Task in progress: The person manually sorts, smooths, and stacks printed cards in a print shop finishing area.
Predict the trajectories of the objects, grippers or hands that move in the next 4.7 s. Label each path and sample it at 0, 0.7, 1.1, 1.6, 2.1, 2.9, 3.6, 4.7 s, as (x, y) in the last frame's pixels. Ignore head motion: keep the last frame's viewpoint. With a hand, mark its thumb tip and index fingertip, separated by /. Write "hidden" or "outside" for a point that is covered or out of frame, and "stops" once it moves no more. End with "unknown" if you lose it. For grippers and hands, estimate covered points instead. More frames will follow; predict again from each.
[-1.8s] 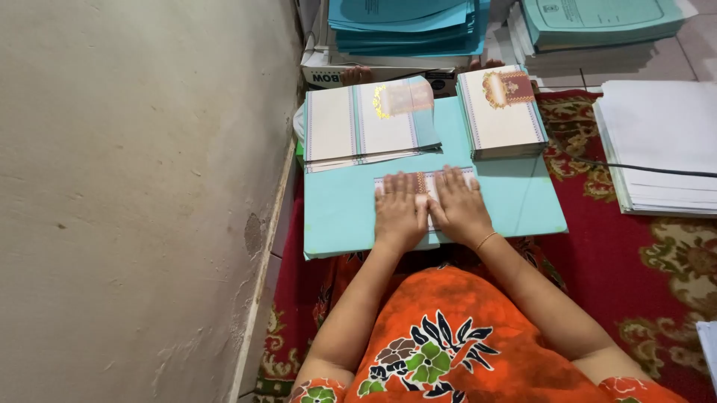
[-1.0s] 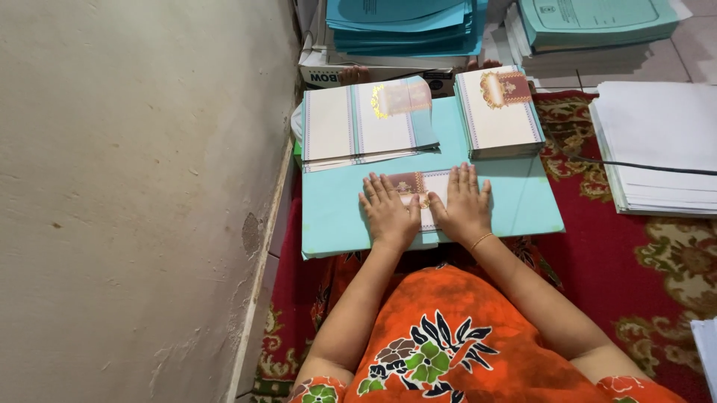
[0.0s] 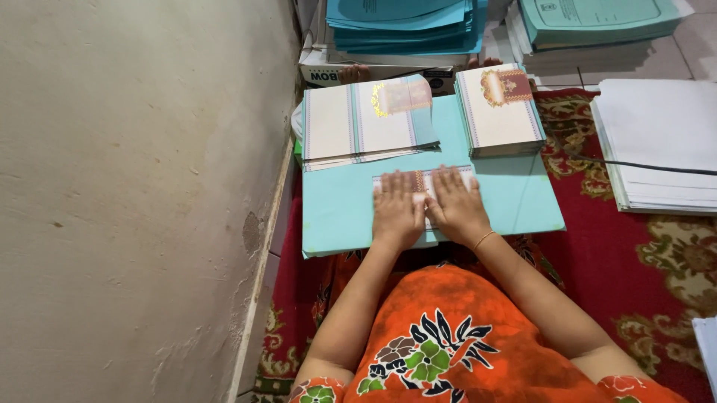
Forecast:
folded cream card with gold and maroon ornament: (423, 198) (426, 199) (429, 196) (436, 196) (444, 180) (500, 102) stops
cream card with teal flap and gold ornament: (369, 118) (369, 118) (369, 118) (369, 118) (369, 118) (369, 118) (367, 118) (405, 208)
left hand: (424, 202)/(405, 175) (411, 195)/(383, 174) (422, 198)/(390, 166) (435, 201)/(397, 167) (399, 185)/(376, 159) (399, 181)/(381, 160) (366, 159)/(356, 137) (425, 215)/(396, 184)
right hand: (425, 200)/(433, 173) (440, 190)/(457, 167) (443, 185)/(464, 161) (443, 190)/(453, 161) (480, 164)/(471, 159) (504, 122)/(543, 97) (406, 150)/(411, 126) (462, 256)/(458, 227)

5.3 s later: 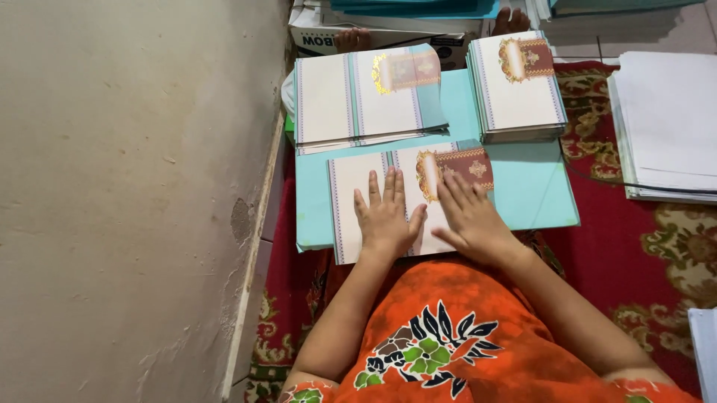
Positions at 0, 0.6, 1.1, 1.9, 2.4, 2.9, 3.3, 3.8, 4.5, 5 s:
left hand: (424, 205)/(399, 174) (425, 209)/(400, 177) (428, 209)/(403, 176) (426, 209)/(401, 176) (427, 209)/(401, 176) (427, 208)/(401, 177) (426, 212)/(397, 180) (415, 187)/(388, 159) (429, 214)/(402, 179) (418, 189)/(391, 159)
right hand: (430, 234)/(438, 186) (431, 216)/(441, 174) (426, 187)/(441, 152) (426, 214)/(435, 173) (427, 183)/(440, 149) (441, 232)/(449, 190) (427, 184)/(448, 149) stops

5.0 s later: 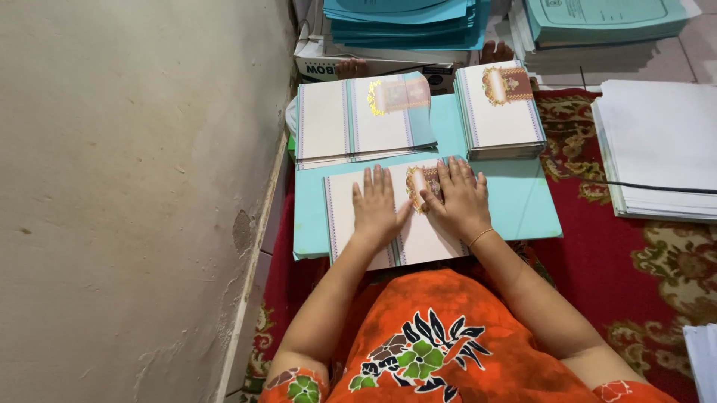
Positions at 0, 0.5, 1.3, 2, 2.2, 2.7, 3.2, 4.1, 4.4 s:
cream card with teal flap and gold ornament: (400, 215) (399, 212) (400, 209) (399, 209) (399, 210) (400, 210) (425, 198) stops
left hand: (410, 199)/(386, 172) (412, 194)/(388, 165) (424, 214)/(398, 179) (441, 239)/(417, 198) (424, 199)/(400, 168) (420, 268)/(402, 211) (436, 262)/(404, 197) (429, 202)/(411, 173) (418, 192)/(399, 166)
right hand: (421, 192)/(438, 163) (422, 190)/(440, 162) (422, 189)/(443, 161) (423, 189)/(444, 161) (423, 189)/(442, 162) (423, 188)/(442, 162) (433, 183)/(441, 158) stops

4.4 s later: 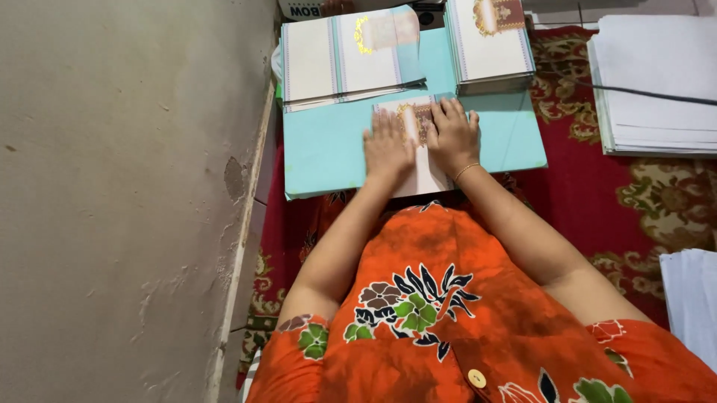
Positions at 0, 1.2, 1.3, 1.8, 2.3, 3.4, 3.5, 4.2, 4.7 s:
cream card with teal flap and gold ornament: (414, 147) (417, 147) (418, 147) (420, 148) (416, 149) (420, 150) (419, 149) (426, 136) (424, 128)
left hand: (412, 140)/(393, 114) (415, 136)/(396, 109) (408, 132)/(386, 105) (414, 134)/(394, 106) (417, 141)/(403, 112) (414, 135)/(394, 107) (415, 135)/(391, 107) (435, 184)/(440, 136) (434, 174)/(401, 127)
right hand: (428, 125)/(430, 103) (431, 125)/(433, 105) (431, 125)/(433, 104) (432, 127)/(433, 105) (430, 126)/(432, 105) (433, 128)/(434, 105) (433, 128)/(434, 105) (488, 102)/(475, 86) (428, 140)/(427, 113)

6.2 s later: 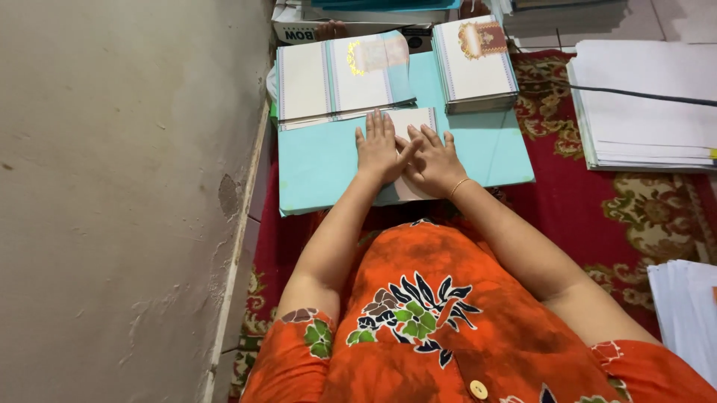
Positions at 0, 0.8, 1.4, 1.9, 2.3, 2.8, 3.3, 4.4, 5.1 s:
left hand: (421, 141)/(387, 117) (424, 177)/(391, 141) (430, 186)/(395, 148) (422, 164)/(390, 130) (406, 138)/(375, 116) (392, 148)/(378, 120) (401, 161)/(383, 133) stops
right hand: (406, 166)/(398, 141) (401, 167)/(396, 140) (401, 160)/(401, 135) (404, 158)/(398, 137) (403, 159)/(398, 142) (403, 159)/(396, 140) (408, 167)/(414, 139) (404, 144)/(411, 119) (411, 161)/(416, 133)

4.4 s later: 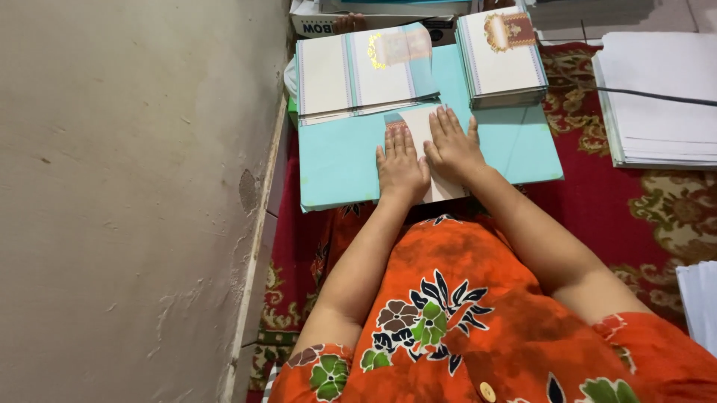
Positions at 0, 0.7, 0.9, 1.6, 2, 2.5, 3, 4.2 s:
left hand: (424, 159)/(406, 130) (426, 159)/(407, 130) (426, 159)/(407, 130) (426, 159)/(406, 130) (426, 159)/(407, 130) (430, 150)/(410, 131) (374, 156)/(360, 124) (415, 160)/(404, 133)
right hand: (426, 142)/(432, 117) (432, 159)/(437, 131) (433, 162)/(439, 134) (431, 157)/(436, 130) (435, 171)/(439, 142) (430, 151)/(422, 125) (438, 186)/(424, 169) (427, 146)/(447, 121)

